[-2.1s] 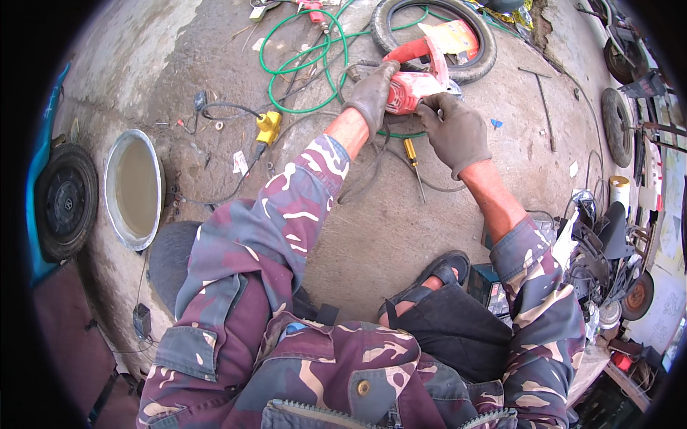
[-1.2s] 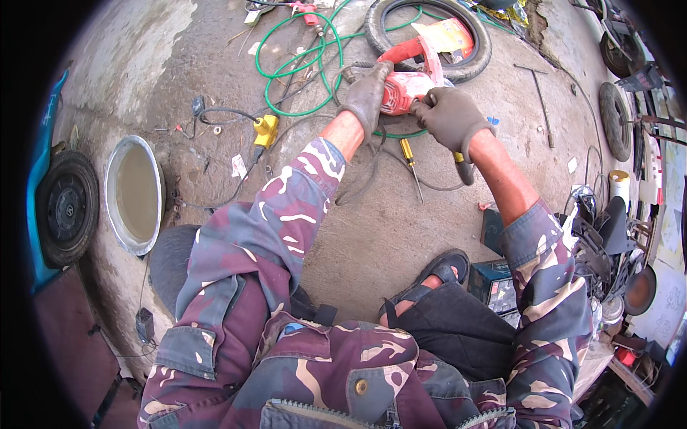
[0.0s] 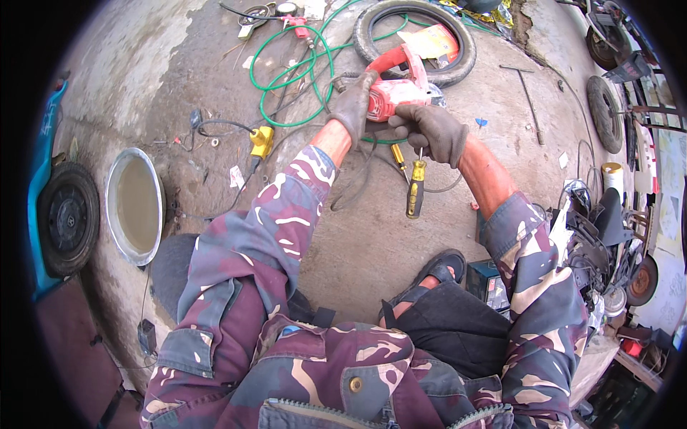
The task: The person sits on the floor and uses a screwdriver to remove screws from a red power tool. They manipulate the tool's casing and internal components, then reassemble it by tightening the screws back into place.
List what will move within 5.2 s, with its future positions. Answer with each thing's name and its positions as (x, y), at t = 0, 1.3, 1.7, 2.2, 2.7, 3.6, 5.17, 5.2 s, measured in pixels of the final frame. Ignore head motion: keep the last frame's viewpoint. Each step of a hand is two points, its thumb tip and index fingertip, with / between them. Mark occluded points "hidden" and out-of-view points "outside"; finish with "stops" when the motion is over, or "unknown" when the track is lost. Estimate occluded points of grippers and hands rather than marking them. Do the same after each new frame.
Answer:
large black and yellow screwdriver: (418, 177) (413, 208) (482, 166) (457, 150) (457, 141) (457, 138) (459, 126) (458, 126)
right hand: (397, 107)/(392, 123) (406, 226)/(407, 221) (470, 178)/(465, 179) (468, 174)/(469, 148) (469, 164)/(468, 138) (485, 143)/(473, 133) (487, 121)/(484, 109) (486, 122)/(483, 112)

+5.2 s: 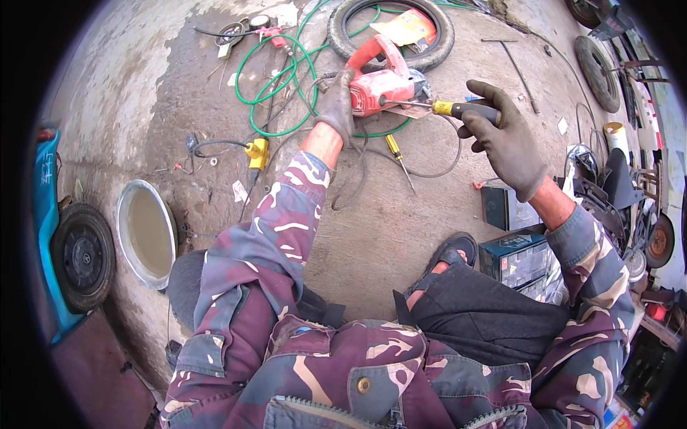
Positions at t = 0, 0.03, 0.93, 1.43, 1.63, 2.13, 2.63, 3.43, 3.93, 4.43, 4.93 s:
large black and yellow screwdriver: (443, 108) (443, 108) (444, 108) (443, 106) (441, 106) (443, 107) (443, 104) (442, 104) (440, 112) (440, 118) (449, 123)
right hand: (470, 99)/(467, 87) (470, 100)/(467, 90) (472, 105)/(469, 98) (470, 104)/(470, 93) (470, 99)/(465, 92) (469, 107)/(466, 99) (473, 92)/(467, 90) (465, 102)/(466, 87) (455, 117)/(459, 107) (451, 131)/(455, 119) (463, 124)/(462, 135)

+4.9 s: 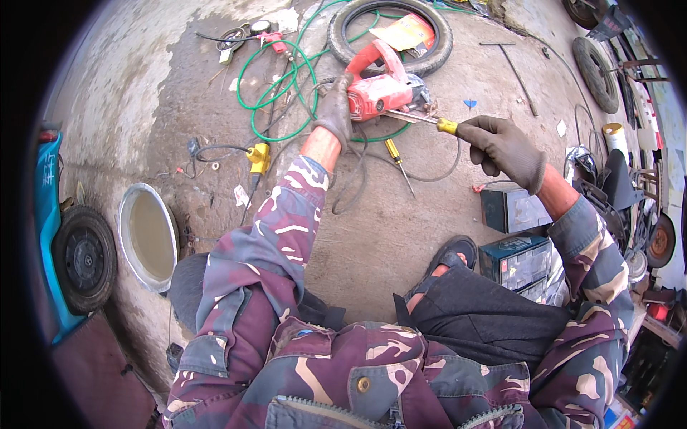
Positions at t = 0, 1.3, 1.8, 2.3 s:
red power saw: (379, 89) (407, 102) (440, 103) (463, 127)
large black and yellow screwdriver: (448, 127) (511, 152) (513, 160) hidden
left hand: (349, 75)/(359, 77) (419, 107)/(397, 103) (453, 143)/(420, 103) (456, 171)/(448, 127)
right hand: (461, 127)/(461, 138) (520, 160)/(519, 154) (522, 170)/(523, 158) (480, 131)/(464, 115)

